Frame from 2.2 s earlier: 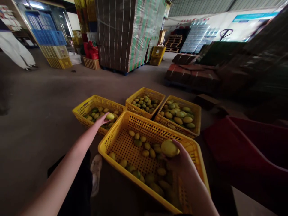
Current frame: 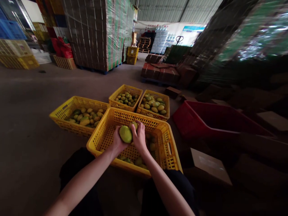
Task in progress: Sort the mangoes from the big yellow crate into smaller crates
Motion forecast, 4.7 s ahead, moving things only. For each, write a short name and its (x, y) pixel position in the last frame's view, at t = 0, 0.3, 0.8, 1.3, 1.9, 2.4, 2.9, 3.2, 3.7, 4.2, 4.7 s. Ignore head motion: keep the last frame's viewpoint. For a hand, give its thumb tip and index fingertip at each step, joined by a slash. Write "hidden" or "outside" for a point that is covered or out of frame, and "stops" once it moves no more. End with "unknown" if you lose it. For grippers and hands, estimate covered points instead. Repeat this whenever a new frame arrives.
yellow-green mango: (126, 134) (123, 133) (125, 131) (130, 128) (133, 126) (132, 125) (136, 124) (138, 124) (135, 128) (139, 134) (142, 126)
small yellow mango: (134, 125) (126, 124) (116, 122) (119, 125) (120, 121) (120, 124) (124, 122) (125, 121) (123, 123) (123, 127) (126, 123)
left hand: (123, 125)/(127, 125) (121, 124)/(125, 124) (109, 114)/(116, 115) (115, 118)/(117, 118) (116, 114)/(119, 115) (117, 116)/(122, 121) (122, 118)/(121, 119) (122, 118)/(122, 116) (121, 116)/(124, 119) (123, 117)/(126, 121) (122, 118)/(127, 116)
right hand: (133, 125)/(134, 121) (118, 138)/(122, 124) (120, 135)/(127, 123) (124, 133)/(131, 122) (130, 131)/(135, 122) (138, 124)/(135, 123) (136, 124)/(135, 121) (136, 127)/(138, 118) (138, 123)/(133, 123) (142, 124)/(136, 127) (146, 120)/(142, 121)

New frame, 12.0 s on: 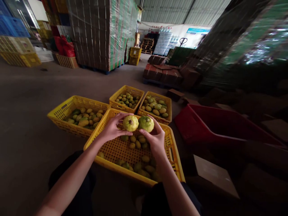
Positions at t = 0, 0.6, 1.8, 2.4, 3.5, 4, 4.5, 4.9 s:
large green mango: (146, 124) (149, 126) (139, 130) (140, 130) (143, 131) (141, 133) (141, 134) (139, 138)
wrinkled yellow mango: (130, 123) (132, 120) (125, 124) (126, 123) (119, 123) (116, 124) (117, 126) (126, 133)
left hand: (132, 134)/(133, 116) (127, 125)/(127, 116) (121, 119)/(128, 119) (122, 119)/(128, 119) (117, 121)/(122, 118) (112, 119)/(118, 117) (112, 118)/(119, 118) (124, 122)/(130, 130)
right hand: (138, 129)/(146, 116) (151, 126)/(149, 119) (144, 125)/(140, 124) (142, 123)/(139, 124) (146, 123)/(142, 125) (144, 127)/(141, 126) (144, 126)/(142, 127) (144, 129)/(138, 132)

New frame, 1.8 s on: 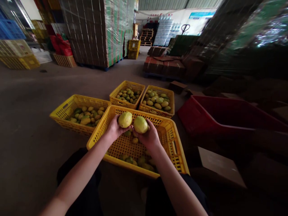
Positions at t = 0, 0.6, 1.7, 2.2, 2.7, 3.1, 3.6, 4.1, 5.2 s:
large green mango: (140, 125) (140, 125) (144, 126) (142, 127) (142, 129) (140, 133) (135, 127) hidden (136, 128)
wrinkled yellow mango: (125, 119) (126, 119) (120, 119) (116, 120) (117, 122) (126, 128) (121, 124) (120, 124) (123, 124)
left hand: (121, 115)/(129, 115) (122, 115)/(128, 114) (117, 117)/(121, 114) (112, 116)/(118, 113) (112, 114)/(119, 115) (123, 118)/(130, 126) (116, 116)/(119, 118) (117, 115)/(120, 116) (119, 118)/(122, 117)
right hand: (145, 120)/(141, 119) (142, 118)/(139, 119) (147, 117)/(143, 120) (145, 122)/(141, 121) (145, 120)/(143, 122) (144, 123)/(139, 127) (136, 123)/(136, 122) unknown

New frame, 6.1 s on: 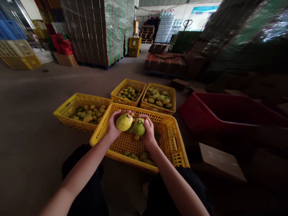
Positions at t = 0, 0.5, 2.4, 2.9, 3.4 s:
large green mango: (139, 127) (140, 125) (151, 151) (159, 126) (166, 103)
left hand: (120, 110)/(126, 111) (119, 115)/(125, 113) (119, 144)/(120, 146) (120, 145)/(120, 147) (120, 147)/(119, 148)
right hand: (143, 119)/(139, 118) (147, 115)/(140, 119) (153, 144)/(150, 148) unknown

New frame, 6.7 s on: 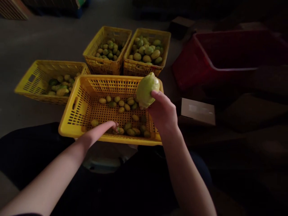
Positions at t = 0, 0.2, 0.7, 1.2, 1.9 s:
large pale green mango: (148, 90) (149, 89) (127, 94) (108, 104) (109, 104)
small green mango: hidden (118, 122) (93, 100) (83, 103) (94, 103)
left hand: (119, 124)/(118, 124) (118, 125)/(118, 119) (86, 99)/(100, 95) (79, 102)/(92, 96) (91, 96)/(99, 99)
right hand: (151, 90)/(147, 90) (152, 86)/(146, 88) (129, 90)/(123, 90) (102, 113)/(107, 96) (107, 107)/(111, 100)

